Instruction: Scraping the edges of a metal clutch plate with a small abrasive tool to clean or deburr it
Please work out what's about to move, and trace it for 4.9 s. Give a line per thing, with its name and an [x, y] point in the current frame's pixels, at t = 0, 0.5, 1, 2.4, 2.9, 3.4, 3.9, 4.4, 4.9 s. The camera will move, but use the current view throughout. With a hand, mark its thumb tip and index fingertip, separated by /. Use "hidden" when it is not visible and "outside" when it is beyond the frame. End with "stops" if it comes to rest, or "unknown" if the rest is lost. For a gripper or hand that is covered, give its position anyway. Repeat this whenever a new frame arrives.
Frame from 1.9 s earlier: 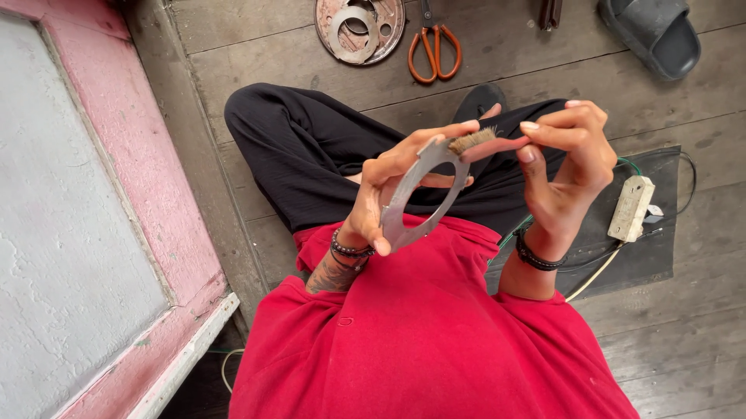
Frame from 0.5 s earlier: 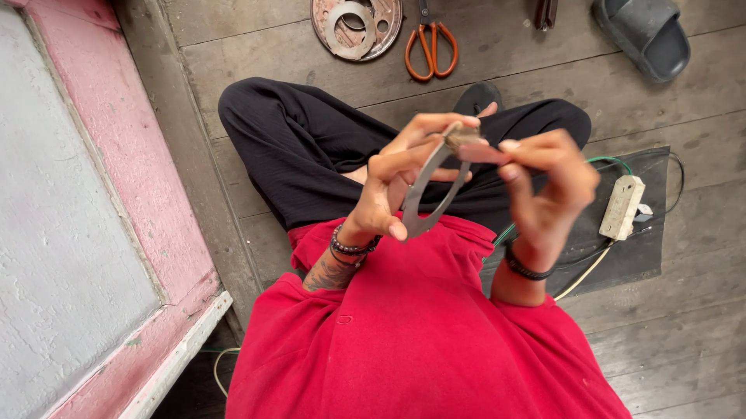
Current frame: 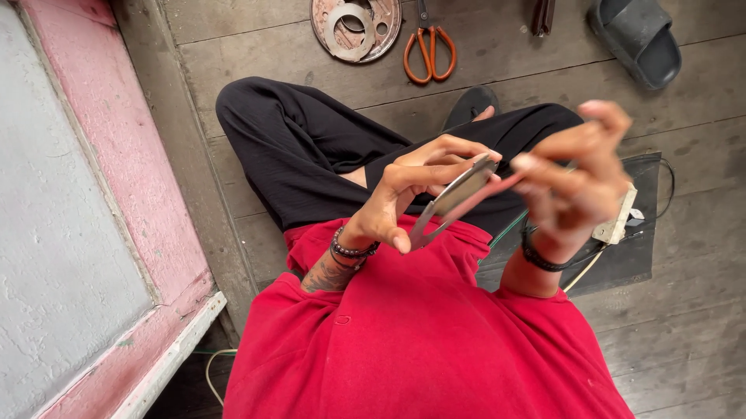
tabbed metal clutch plate ring: [452, 201] [448, 200] [428, 196] [423, 151] [391, 149] [433, 183] [421, 168] [434, 174] [424, 123]
small red-handled wire brush: [480, 193] [487, 167] [487, 147] [441, 198] [448, 196] [474, 134] [454, 143] [461, 131] [464, 179]
left hand: [404, 253]/[481, 182] [413, 271]/[467, 166] [401, 259]/[442, 166] [441, 231]/[411, 96] [401, 229]/[365, 95] [422, 254]/[429, 129] [415, 242]/[423, 102] [424, 235]/[441, 106] [442, 169]/[403, 78]
right hand: [515, 171]/[515, 160] [503, 160]/[510, 149] [496, 160]/[506, 152] [457, 209]/[460, 194] [465, 206]/[469, 196] [482, 162]/[488, 156] [471, 166]/[477, 159] [473, 162]/[476, 154] [431, 190]/[454, 152]

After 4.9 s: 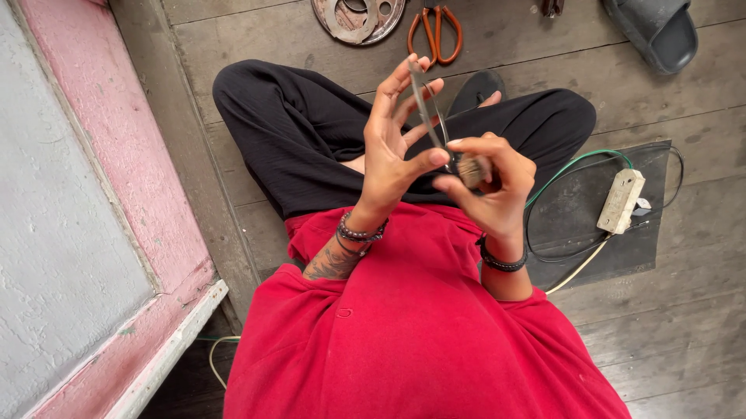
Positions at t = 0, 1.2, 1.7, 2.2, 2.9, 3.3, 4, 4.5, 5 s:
tabbed metal clutch plate ring: [430, 112] [446, 158] [457, 177] [456, 183] [460, 166] [464, 176] [482, 190] [512, 198] [521, 207]
small red-handled wire brush: [471, 171] [539, 122] [467, 165] [499, 139] [495, 126] [509, 127] [514, 150] [529, 200] [579, 167]
left hand: [448, 161]/[409, 63] [400, 233]/[458, 88] [431, 236]/[484, 125] [420, 227]/[493, 130] [432, 232]/[472, 107] [436, 243]/[484, 119] [435, 252]/[504, 142] [471, 252]/[535, 176] [501, 249]/[563, 178]
right hand: [435, 182]/[461, 143] [549, 157]/[543, 125] [494, 151]/[498, 145] [515, 138]/[519, 132] [515, 138]/[520, 129] [524, 135]/[527, 131] [547, 154]/[540, 141] [566, 195]/[566, 173] [602, 178]/[606, 165]

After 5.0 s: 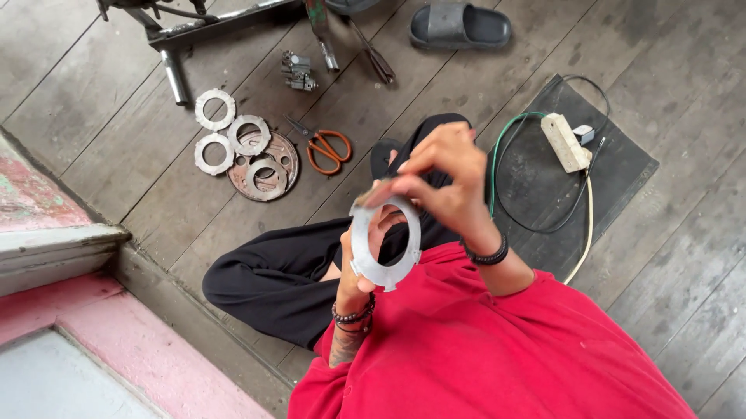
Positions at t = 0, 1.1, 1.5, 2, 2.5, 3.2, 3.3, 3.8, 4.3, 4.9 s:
tabbed metal clutch plate ring: [386, 237] [377, 243] [384, 238] [362, 236] [351, 231] [317, 237] [316, 240] [353, 255] [322, 259] [338, 256]
small red-handled wire brush: [378, 194] [356, 231] [370, 186] [365, 208] [367, 183] [383, 212] [381, 223] [378, 198] [362, 214] [364, 203]
left hand: [385, 276]/[407, 193] [377, 296]/[393, 211] [374, 297]/[389, 213] [344, 302]/[345, 198] [364, 302]/[317, 190] [352, 293]/[269, 215] [357, 290]/[268, 218] [394, 313]/[310, 235] [363, 310]/[282, 234] [375, 309]/[303, 225]
right hand: [388, 191]/[399, 175] [363, 227]/[376, 217] [378, 191]/[392, 192] [383, 198]/[394, 198] [393, 182]/[381, 178] [405, 204]/[394, 205] [403, 213]/[393, 215] [392, 207]/[384, 193] [378, 215]/[370, 211] [374, 194]/[369, 196]

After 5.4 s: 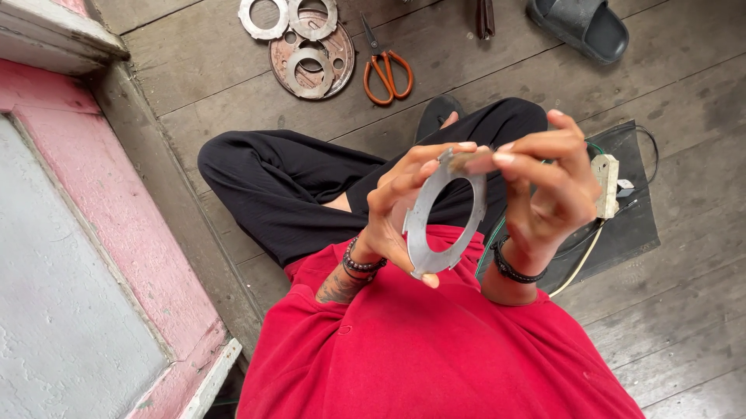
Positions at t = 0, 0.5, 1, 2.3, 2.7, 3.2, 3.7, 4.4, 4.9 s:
tabbed metal clutch plate ring: [446, 213] [450, 208] [450, 206] [466, 232] [448, 219] [457, 219] [456, 216] [441, 211] [448, 203]
small red-handled wire brush: [478, 163] [456, 183] [442, 211] [483, 228] [444, 241] [462, 223] [487, 170] [453, 183] [462, 166]
left hand: [445, 283]/[435, 166] [447, 282]/[453, 162] [429, 276]/[469, 161] [411, 282]/[499, 206] [405, 272]/[484, 194] [409, 285]/[489, 183] [431, 295]/[470, 160] [434, 290]/[442, 157] [441, 280]/[449, 148]
right hand: [488, 165]/[494, 167] [471, 177]/[474, 183] [473, 189]/[464, 199] [507, 219]/[490, 212] [474, 223]/[458, 223] [482, 213]/[476, 201] [493, 190]/[494, 170] [465, 192]/[473, 173] [469, 185]/[470, 168]

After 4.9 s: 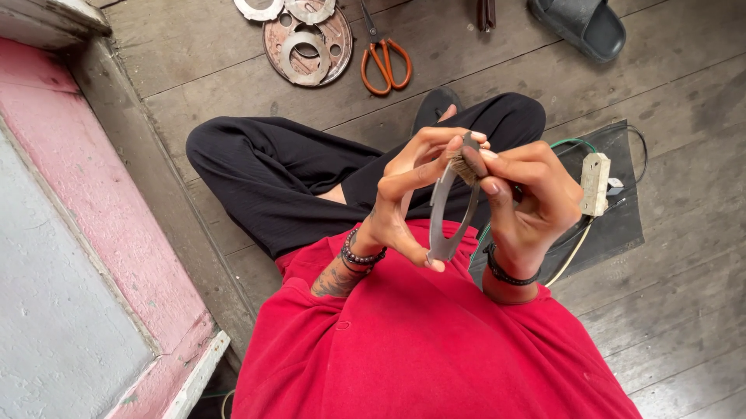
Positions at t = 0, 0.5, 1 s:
tabbed metal clutch plate ring: [456, 200] [409, 159] [385, 160]
small red-handled wire brush: [471, 163] [422, 197] [423, 210]
left hand: [444, 278]/[460, 144] [418, 234]/[398, 94] [420, 223]/[360, 112]
right hand: [478, 182]/[478, 164] [438, 203]/[442, 191] [437, 218]/[443, 202]

